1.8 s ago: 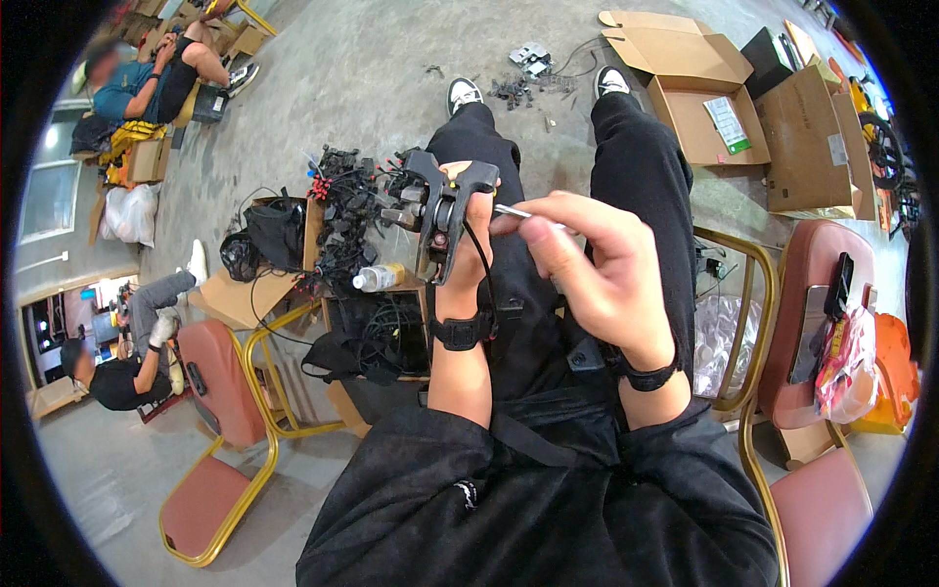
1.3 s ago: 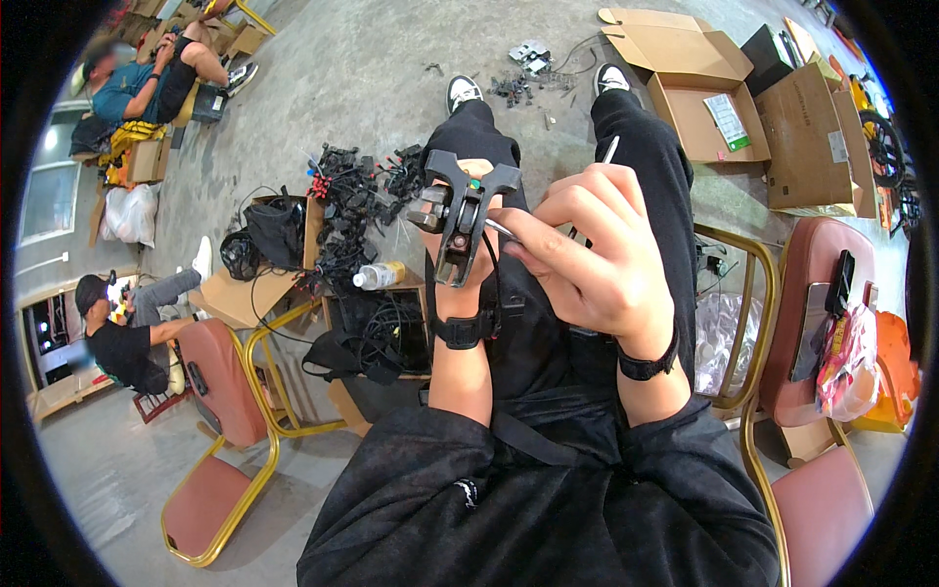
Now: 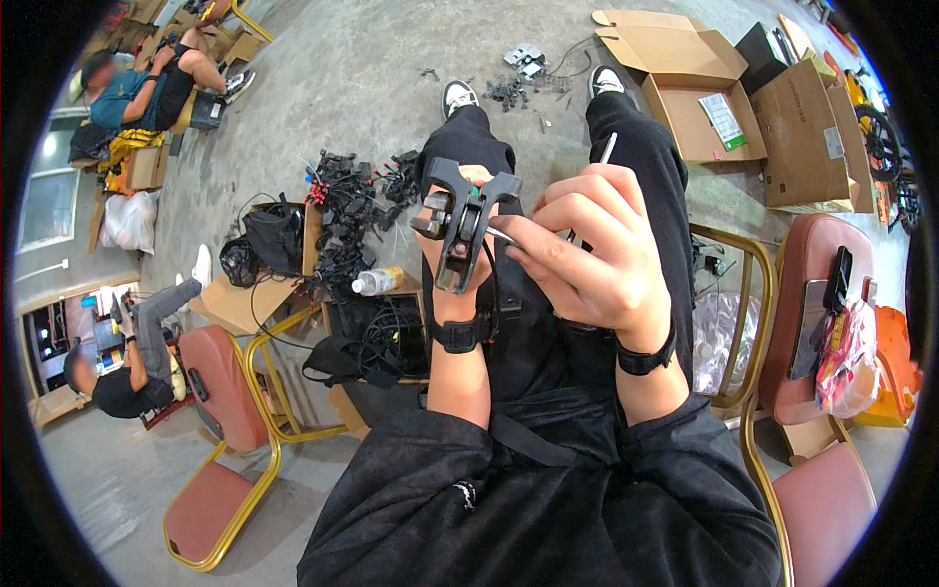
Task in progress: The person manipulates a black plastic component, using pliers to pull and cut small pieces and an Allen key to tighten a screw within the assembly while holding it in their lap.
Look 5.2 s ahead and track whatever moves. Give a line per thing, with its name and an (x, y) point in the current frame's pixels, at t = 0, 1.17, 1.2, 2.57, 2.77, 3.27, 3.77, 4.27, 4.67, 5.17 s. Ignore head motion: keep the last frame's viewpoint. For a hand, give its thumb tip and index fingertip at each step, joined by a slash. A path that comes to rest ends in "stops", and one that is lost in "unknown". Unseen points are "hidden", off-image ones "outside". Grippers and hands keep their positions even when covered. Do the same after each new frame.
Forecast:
black plastic forked component: (465, 220) (482, 231) (483, 228) (436, 237) (436, 237) (450, 227) (432, 235) (420, 232) (430, 229) (449, 223)
silver Allen key: (503, 236) (520, 243) (520, 240) (510, 230) (480, 250) (493, 244) (480, 248) (464, 254) (467, 251) (485, 241)
left hand: (486, 198)/(481, 183) (497, 209)/(486, 186) (497, 206)/(486, 185) (469, 199)/(475, 191) (451, 192)/(458, 193) (456, 205)/(467, 180) (470, 187)/(481, 192) (472, 201)/(467, 191) (466, 189)/(470, 191) (477, 197)/(470, 186)
right hand: (526, 254)/(517, 227) (537, 261)/(527, 233) (539, 259)/(528, 231) (525, 232)/(498, 245) (503, 271)/(486, 248) (510, 269)/(492, 240) (505, 240)/(454, 284) (476, 284)/(463, 254) (489, 274)/(471, 243) (516, 262)/(490, 230)

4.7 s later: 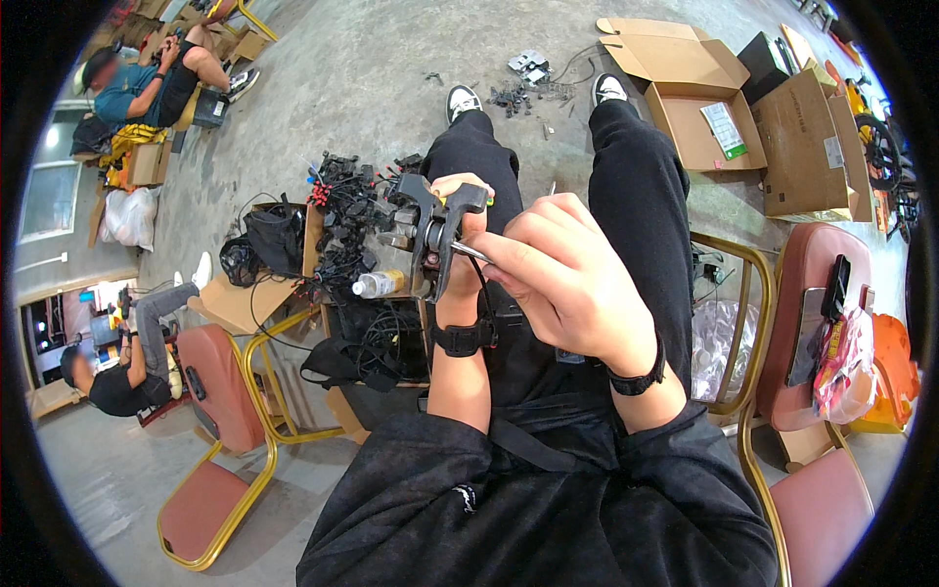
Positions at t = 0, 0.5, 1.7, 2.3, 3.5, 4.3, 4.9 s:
black plastic forked component: (436, 232) (454, 227) (481, 225) (438, 229) (468, 228) (468, 229) (478, 233)
silver Allen key: (475, 254) (493, 245) (523, 235) (548, 215) (504, 250) (502, 245) (524, 256)
left hand: (472, 193)/(476, 195) (483, 201)/(476, 190) (500, 208)/(486, 199) (478, 190)/(476, 191) (493, 205)/(485, 191) stops
right hand: (496, 278)/(480, 247) (523, 266)/(498, 234) (546, 214)/(510, 262) (561, 218)/(528, 237) (517, 267)/(499, 238) (529, 249)/(501, 229) (526, 254)/(511, 229)

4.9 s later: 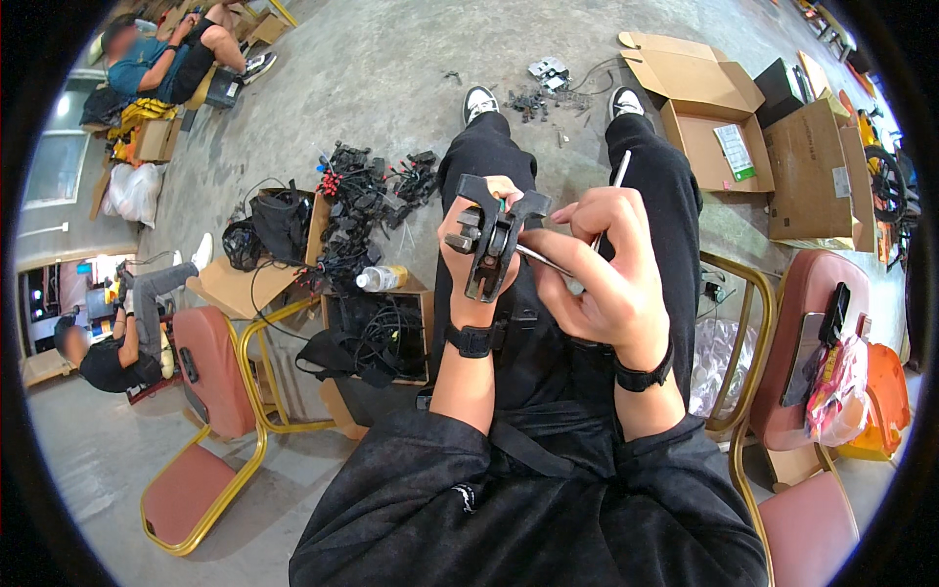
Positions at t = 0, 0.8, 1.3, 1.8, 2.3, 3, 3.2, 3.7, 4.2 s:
black plastic forked component: (494, 235) (478, 225) (482, 225) (446, 226) (457, 227) (496, 237) (499, 236) (505, 230) (507, 230)
silver Allen key: (546, 261) (533, 250) (542, 248) (520, 249) (507, 247) (547, 248) (554, 243) stops
left hand: (510, 210)/(506, 195) (514, 204)/(503, 190) (511, 207)/(505, 196) (499, 196)/(501, 192) (496, 193)/(503, 195) (502, 196)/(493, 185) (504, 191)/(491, 185) (509, 196)/(487, 167) (520, 219)/(484, 171)
right hand: (546, 259)/(537, 233) (536, 265)/(532, 230) (554, 260)/(516, 256) (542, 254)/(494, 268) (533, 267)/(512, 237) (560, 251)/(535, 226) (561, 249)/(541, 223) (561, 259)/(532, 261) (570, 254)/(534, 251)

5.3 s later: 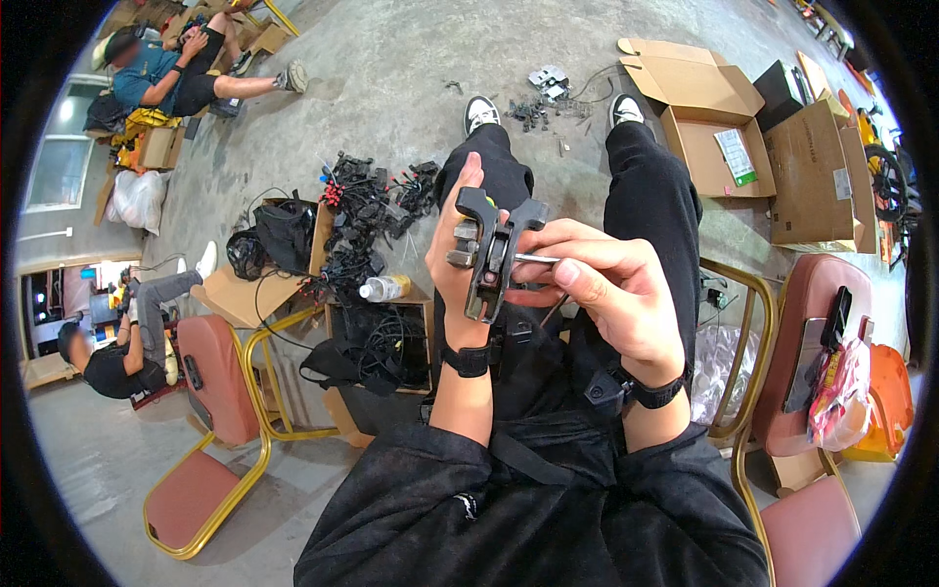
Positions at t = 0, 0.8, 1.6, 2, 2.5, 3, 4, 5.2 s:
black plastic forked component: (493, 251) (494, 247) (496, 247) (496, 254) (495, 255) (460, 259) (473, 256) (458, 254)
silver Allen key: (543, 260) (542, 257) (544, 258) (544, 263) (546, 269) (508, 273) (517, 274) (510, 272)
left hand: (504, 211)/(479, 171) (510, 220)/(492, 189) (516, 221)/(492, 188) (507, 215)/(492, 205) stops
right hand: (559, 272)/(526, 256) (556, 268)/(524, 254) (561, 266)/(528, 252) (559, 271)/(530, 258) (564, 268)/(528, 306) (523, 293)/(512, 268) stops

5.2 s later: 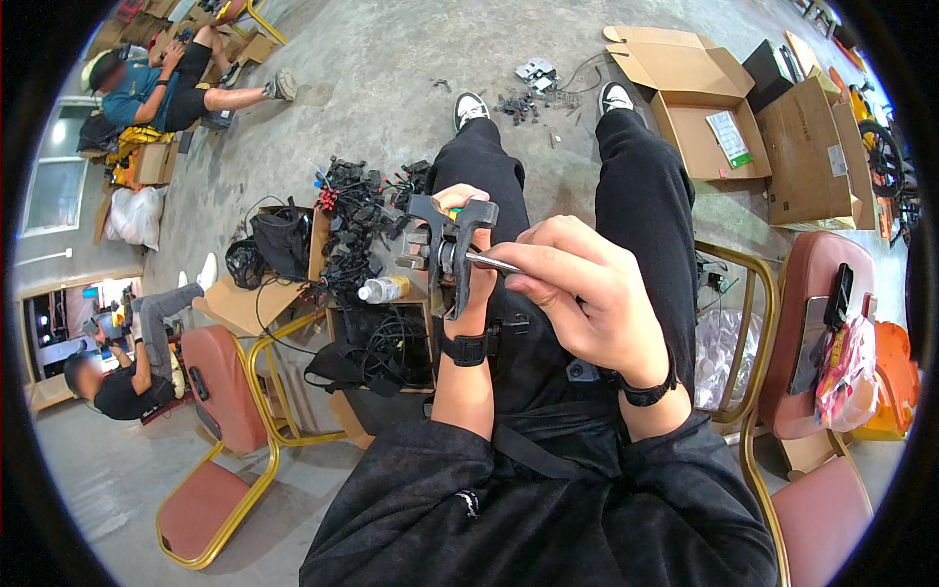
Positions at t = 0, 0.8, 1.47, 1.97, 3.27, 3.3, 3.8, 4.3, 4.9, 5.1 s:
black plastic forked component: (449, 251) (463, 239) (464, 241) (475, 248) (478, 253) (478, 253) (471, 242) (447, 238) (455, 246) (453, 247)
left hand: (486, 206)/(476, 198) (494, 207)/(476, 194) (488, 209)/(478, 205) (491, 200)/(484, 202) (495, 207)/(490, 205) stops
right hand: (516, 288)/(501, 256) (522, 279)/(514, 249) (527, 261)/(504, 283) (506, 272)/(529, 301) (531, 252)/(556, 331) (532, 253)/(558, 330) (507, 288)/(515, 267) (503, 259)/(475, 292) (513, 252)/(515, 309) (511, 264)/(503, 309)

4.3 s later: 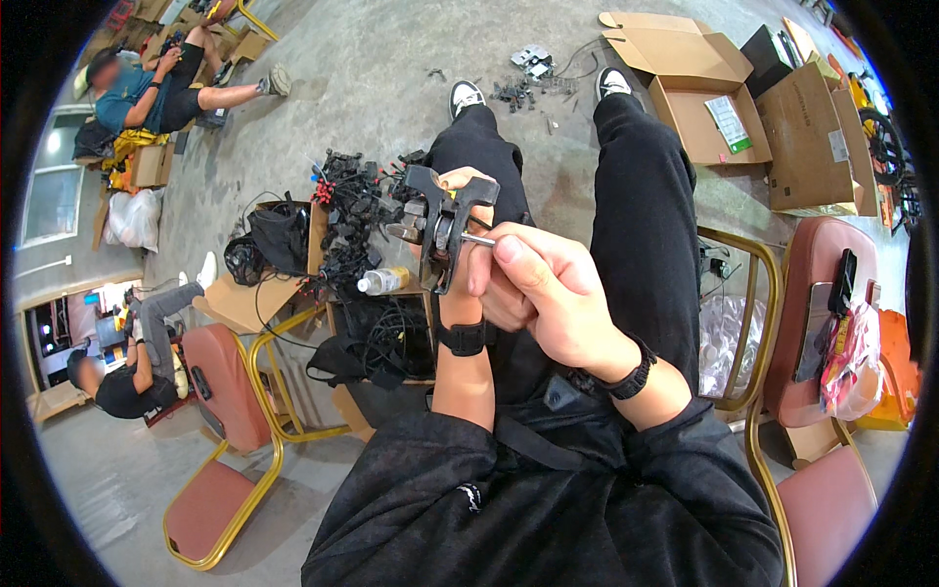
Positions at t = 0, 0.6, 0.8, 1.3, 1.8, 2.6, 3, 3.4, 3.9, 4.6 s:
black plastic forked component: (443, 226) (451, 234) (449, 235) (456, 225) (463, 226) (463, 223) (476, 234) (486, 219) (489, 219) (500, 227)
silver Allen key: (483, 242) (486, 250) (484, 250) (489, 243) (496, 247) (500, 241) (509, 250) (511, 240) (514, 237) (524, 241)
right hand: (499, 245)/(470, 280) (508, 237)/(512, 296) (507, 249)/(499, 296) (513, 237)/(518, 296) (522, 231)/(532, 299) (526, 224)/(544, 283) (535, 223)/(559, 287) (522, 237)/(528, 293) (521, 239)/(517, 293) (528, 237)/(533, 279)

